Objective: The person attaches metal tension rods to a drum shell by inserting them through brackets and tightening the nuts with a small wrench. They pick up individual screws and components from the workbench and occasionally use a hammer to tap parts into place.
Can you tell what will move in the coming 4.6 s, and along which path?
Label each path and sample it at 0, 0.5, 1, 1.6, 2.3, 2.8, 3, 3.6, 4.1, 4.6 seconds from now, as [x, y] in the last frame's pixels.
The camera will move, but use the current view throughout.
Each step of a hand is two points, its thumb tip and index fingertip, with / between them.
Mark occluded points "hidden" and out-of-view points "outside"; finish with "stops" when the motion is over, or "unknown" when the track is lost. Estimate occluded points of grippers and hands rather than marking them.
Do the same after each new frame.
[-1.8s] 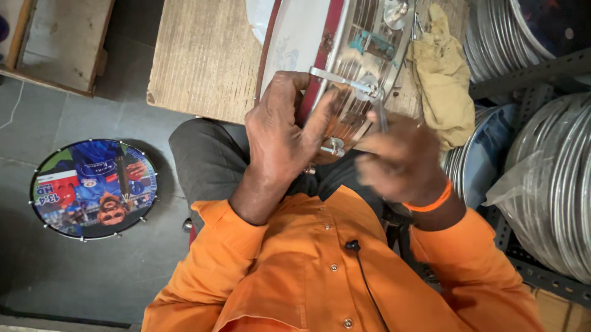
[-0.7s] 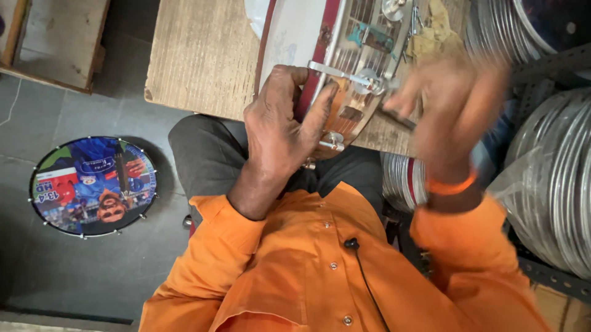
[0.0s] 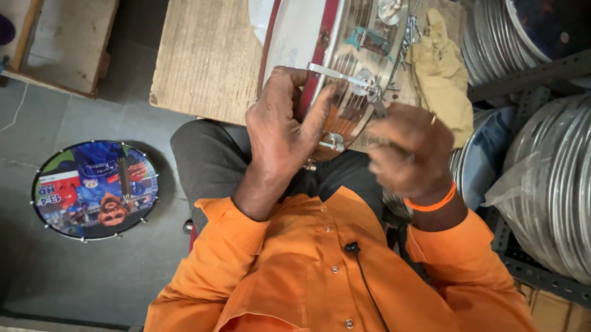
small steel wrench: [381, 113] [399, 54] [394, 106] [401, 69] [396, 116] [381, 121] [425, 79] [419, 119] [381, 122] [388, 48]
left hand: [329, 88]/[304, 80] [332, 87]/[309, 82] [329, 86]/[305, 76] [333, 88]/[312, 81] [327, 83]/[304, 76] [334, 88]/[308, 78] [342, 100]/[321, 90] [333, 83]/[309, 76] [337, 89]/[314, 79] [320, 85]/[301, 76]
right hand: [369, 146]/[383, 149] [431, 0]/[407, 15] [405, 122]/[398, 124] [445, 37]/[424, 40] [381, 129]/[391, 133] [355, 134]/[366, 146] [459, 58]/[438, 64] [426, 140]/[426, 132] [345, 147]/[358, 150] [420, 4]/[395, 14]

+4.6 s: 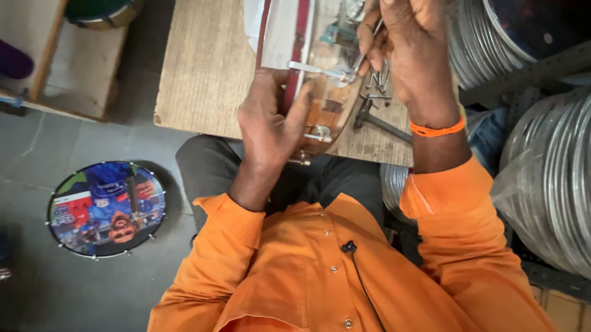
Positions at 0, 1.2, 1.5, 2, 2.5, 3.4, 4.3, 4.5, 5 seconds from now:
metal drum shell with red rim: [314, 63] [321, 47] [319, 46] [315, 51] [305, 44] [328, 52] [326, 60] stops
small steel wrench: [368, 46] [400, 85] [355, 105] [347, 99] [347, 99] hidden hidden hidden hidden
hooked metal tension rod: hidden hidden hidden hidden hidden [318, 78] [303, 77] [315, 79] [317, 79]
left hand: [307, 86]/[289, 78] [286, 111]/[266, 102] [285, 115]/[259, 107] [283, 122]/[255, 115] [273, 123]/[250, 118] [294, 107]/[282, 76] [271, 77]/[267, 68] [285, 81]/[282, 69] [286, 82]/[282, 68]
right hand: [396, 1]/[375, 12] [401, 91]/[397, 84] [346, 130]/[343, 115] [399, 88]/[397, 83] [394, 90]/[399, 87] [347, 68]/[341, 62] [335, 88]/[348, 72] [330, 92]/[345, 70] [330, 94]/[343, 72]

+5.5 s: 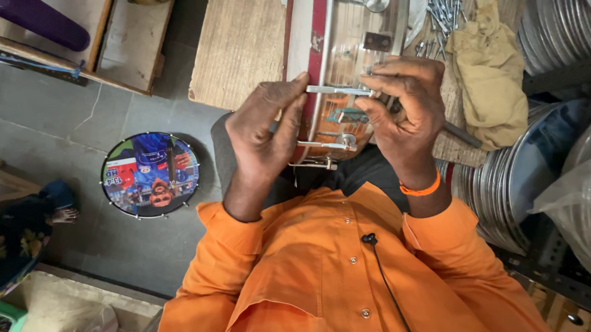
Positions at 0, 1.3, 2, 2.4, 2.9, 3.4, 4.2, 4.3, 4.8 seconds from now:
metal drum shell with red rim: [344, 69] [346, 59] [347, 62] [347, 64] [347, 59] [346, 61] [330, 57] [328, 56] [325, 62]
hooked metal tension rod: [338, 90] [334, 86] [335, 86] [338, 88] [341, 85] [335, 88] [238, 104] [244, 101] hidden
left hand: [306, 92]/[306, 82] [302, 77]/[291, 88] [321, 106]/[302, 81] [322, 107]/[303, 79] [326, 106]/[304, 78] [316, 94]/[301, 80] [242, 52]/[228, 59] [243, 38]/[237, 25] [292, 28]/[260, 7]
right hand: [350, 103]/[363, 80] [351, 98]/[372, 87] [358, 94]/[375, 90] [359, 92]/[384, 92] [361, 92]/[386, 90] [359, 94]/[384, 92] [355, 105]/[374, 80] [353, 108]/[372, 83] [414, 107]/[412, 99]

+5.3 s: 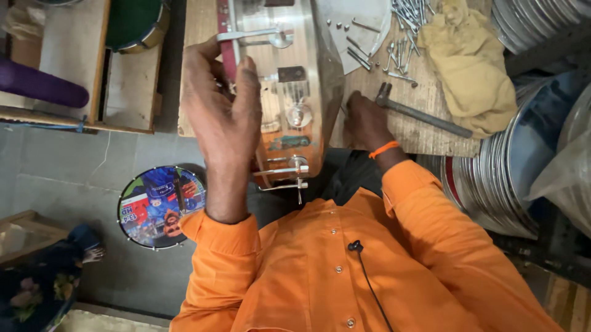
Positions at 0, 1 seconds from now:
small steel wrench: [345, 110] [374, 98]
left hand: [244, 62]/[225, 49] [276, 102]/[245, 71]
right hand: [348, 111]/[351, 103] [445, 47]/[464, 24]

